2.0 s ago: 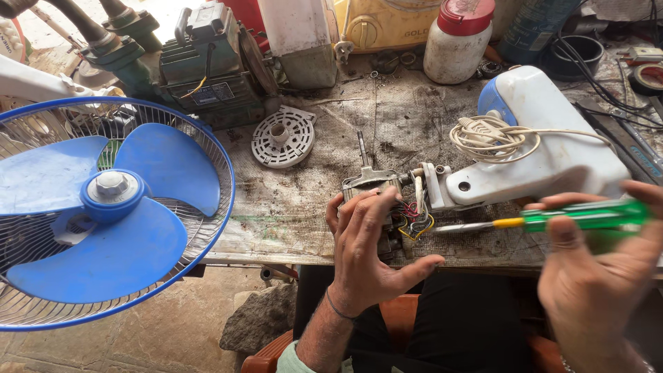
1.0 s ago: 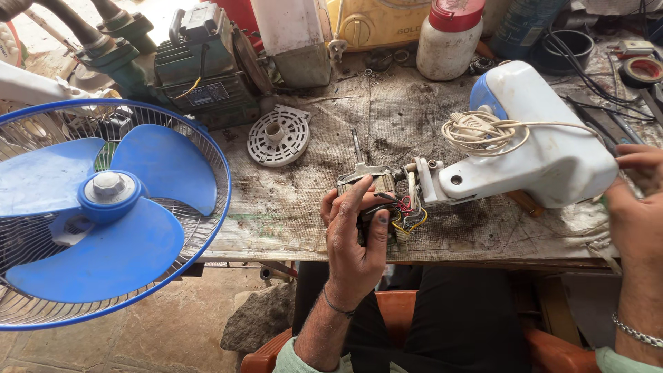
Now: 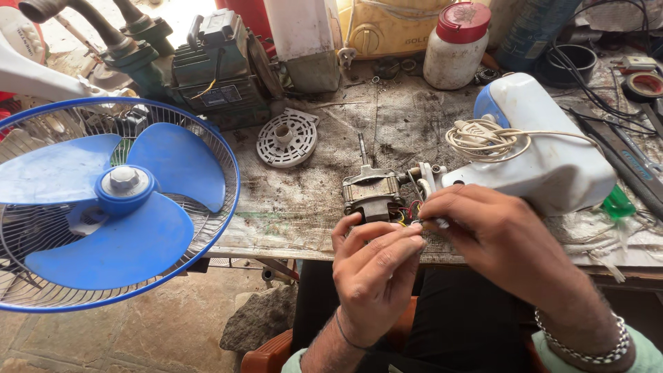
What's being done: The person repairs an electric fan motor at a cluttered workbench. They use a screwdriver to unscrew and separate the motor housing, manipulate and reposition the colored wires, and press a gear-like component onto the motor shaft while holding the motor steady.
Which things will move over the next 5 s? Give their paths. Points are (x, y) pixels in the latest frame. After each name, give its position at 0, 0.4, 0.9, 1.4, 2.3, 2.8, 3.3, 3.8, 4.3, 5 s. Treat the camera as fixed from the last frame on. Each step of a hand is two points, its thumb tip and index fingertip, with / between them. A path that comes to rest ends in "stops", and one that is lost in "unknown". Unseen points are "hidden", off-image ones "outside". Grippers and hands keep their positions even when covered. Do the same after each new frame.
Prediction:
bunch of colored motor wires: (410, 218) (416, 213) (407, 208) (404, 204) (396, 204) (393, 201) (394, 201) (397, 206) (418, 210) (421, 202)
strip of black insulating tape: hidden hidden hidden hidden (391, 208) (377, 206) (368, 203) hidden hidden hidden
left hand: (420, 245)/(419, 239) (428, 245)/(417, 243) (424, 229)/(413, 219) (400, 189)/(393, 196) (381, 175)/(379, 185) (352, 166)/(354, 176) (323, 165)/(333, 174) (240, 177)/(255, 187) (264, 290)/(266, 286) (295, 315)/(295, 291)
right hand: (434, 230)/(427, 208) (443, 210)/(435, 195) (416, 237)/(409, 216) (402, 218)/(405, 209) (396, 220)/(405, 220) (392, 221)/(402, 220) (390, 221)/(402, 221) (394, 222)/(406, 221) (448, 211)/(434, 198) (445, 194)/(441, 168)

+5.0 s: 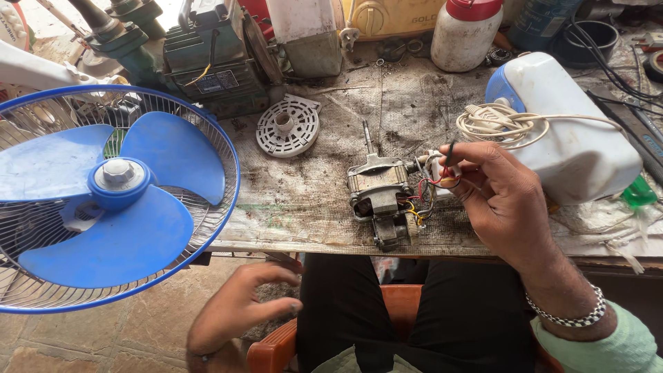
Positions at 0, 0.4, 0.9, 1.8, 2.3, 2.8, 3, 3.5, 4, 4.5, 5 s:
white and blue fan base with coiled cord: (556, 133) (556, 133) (556, 133) (556, 133) (556, 133) (556, 133) (556, 133) (562, 145) stops
bunch of colored motor wires: (427, 190) (424, 188) (418, 187) (418, 191) (419, 191) (420, 192) (420, 191) (414, 188) (412, 182) (411, 177) (409, 175)
left hand: (299, 305)/(298, 281) (412, 268)/(392, 204) (428, 251)/(409, 181) (419, 223)/(404, 188) (413, 238)/(402, 195) (413, 234)/(410, 196) (410, 233)/(406, 197) (401, 236)/(400, 201) (438, 231)/(414, 190) (410, 206)/(408, 187) (404, 192)/(402, 184)
right hand: (451, 182)/(448, 155) (445, 177)/(445, 165) (440, 209)/(421, 173) (425, 214)/(420, 192) (426, 219)/(420, 198) (421, 215)/(422, 190) (419, 215)/(422, 190) (443, 196)/(430, 184) (436, 191)/(428, 179) (425, 187)/(426, 172) (422, 187)/(425, 168)

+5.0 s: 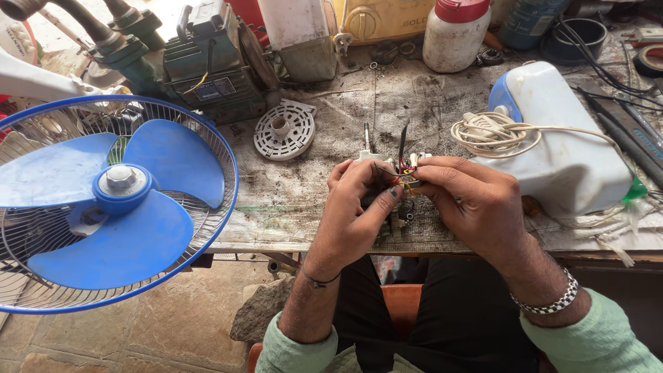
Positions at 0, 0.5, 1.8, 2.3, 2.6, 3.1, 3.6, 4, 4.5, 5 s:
bunch of colored motor wires: (404, 175) (402, 174) (398, 175) (393, 169) (393, 173) (391, 177) (391, 178) (391, 177) (391, 179) (404, 186)
left hand: (400, 192)/(398, 184) (401, 187)/(394, 179) (386, 189)/(381, 177) (378, 165)/(374, 156) (395, 196)/(382, 156) (389, 194)/(385, 163) (396, 193)/(384, 168) (395, 191)/(383, 168) (395, 192)/(385, 170) (414, 200)/(403, 192)
right hand: (418, 187)/(420, 168) (415, 198)/(431, 179) (421, 183)/(418, 164) (418, 197)/(416, 176) (423, 213)/(412, 192) (414, 227)/(414, 203) (418, 221)/(417, 203) (426, 220)/(425, 209) (429, 222)/(425, 205) (423, 202)/(437, 159)

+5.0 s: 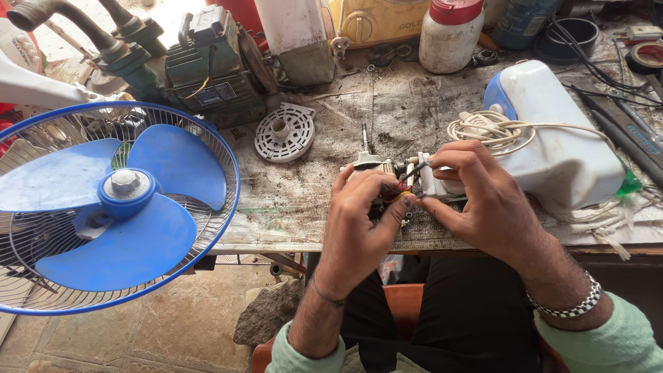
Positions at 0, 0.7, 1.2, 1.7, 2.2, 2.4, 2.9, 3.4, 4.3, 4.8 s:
bunch of colored motor wires: (402, 186) (438, 260) (437, 255) (434, 240) (418, 206) (417, 203) (408, 208) (428, 204) (429, 211) (428, 215)
strip of black insulating tape: hidden hidden hidden hidden (460, 189) (457, 190) (445, 206) (440, 212) (432, 221) (434, 232)
left hand: (412, 200)/(400, 192) (432, 262)/(423, 259) (433, 258)/(426, 245) (422, 252)/(417, 241) (391, 219)/(392, 201) (378, 214)/(379, 192) (395, 251)/(405, 241) (412, 215)/(436, 201) (406, 221)/(428, 207) (411, 228)/(432, 215)
right hand: (420, 202)/(433, 160) (432, 213)/(420, 189) (433, 264)/(426, 240) (445, 268)/(439, 237) (456, 205)/(453, 185) (464, 196)/(452, 178) (463, 215)/(463, 199) (443, 233)/(452, 227) (434, 241)/(452, 251) (433, 250)/(456, 262)

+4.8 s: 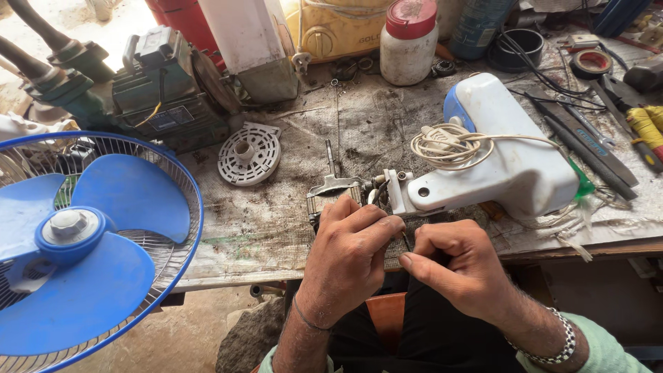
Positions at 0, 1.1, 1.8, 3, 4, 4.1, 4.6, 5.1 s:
bunch of colored motor wires: (399, 226) (404, 211) (403, 203) (411, 203) (414, 207) (413, 206) (406, 212) (375, 217)
strip of black insulating tape: (406, 242) (441, 293) hidden hidden hidden hidden hidden hidden
left hand: (383, 240)/(402, 226) (389, 221)/(397, 207) (400, 210)/(400, 199) (400, 212)/(404, 193) (408, 214)/(400, 210) (407, 215)/(399, 214) (405, 205)/(398, 212) (353, 228)/(369, 208)
right hand: (407, 261)/(430, 270) (434, 340)/(466, 343) (440, 191)/(438, 176) (422, 211)/(431, 202) (427, 223)/(437, 217) (429, 223)/(439, 218) (436, 234)/(442, 227) (403, 234)/(399, 190)

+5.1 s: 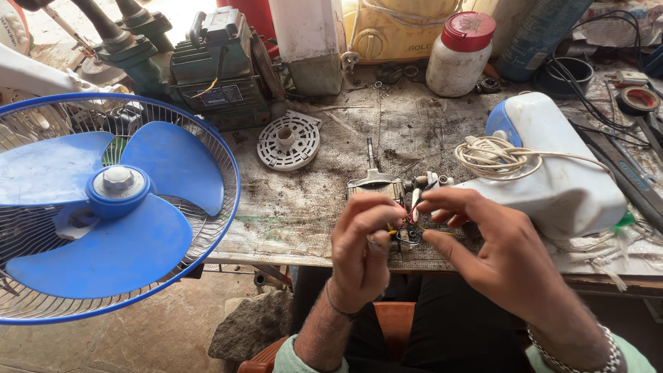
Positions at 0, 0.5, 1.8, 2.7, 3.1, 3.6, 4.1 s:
bunch of colored motor wires: (406, 220) (416, 213) (426, 216) (421, 207) (424, 210) stops
stretched strip of grey tape: hidden hidden (435, 233) (437, 253) (453, 271) (467, 282) (486, 298)
left hand: (387, 226)/(403, 210) (405, 210)/(407, 195) (425, 228)/(418, 220) (416, 216)/(412, 219) (422, 219)/(419, 219) (433, 219)/(422, 223) (433, 212)/(422, 223)
right hand: (430, 241)/(432, 197) (439, 222)/(439, 176) (438, 249)/(474, 261) (447, 291)/(495, 302) (472, 322)/(521, 337) (493, 337)/(544, 357) (514, 359)/(572, 366)

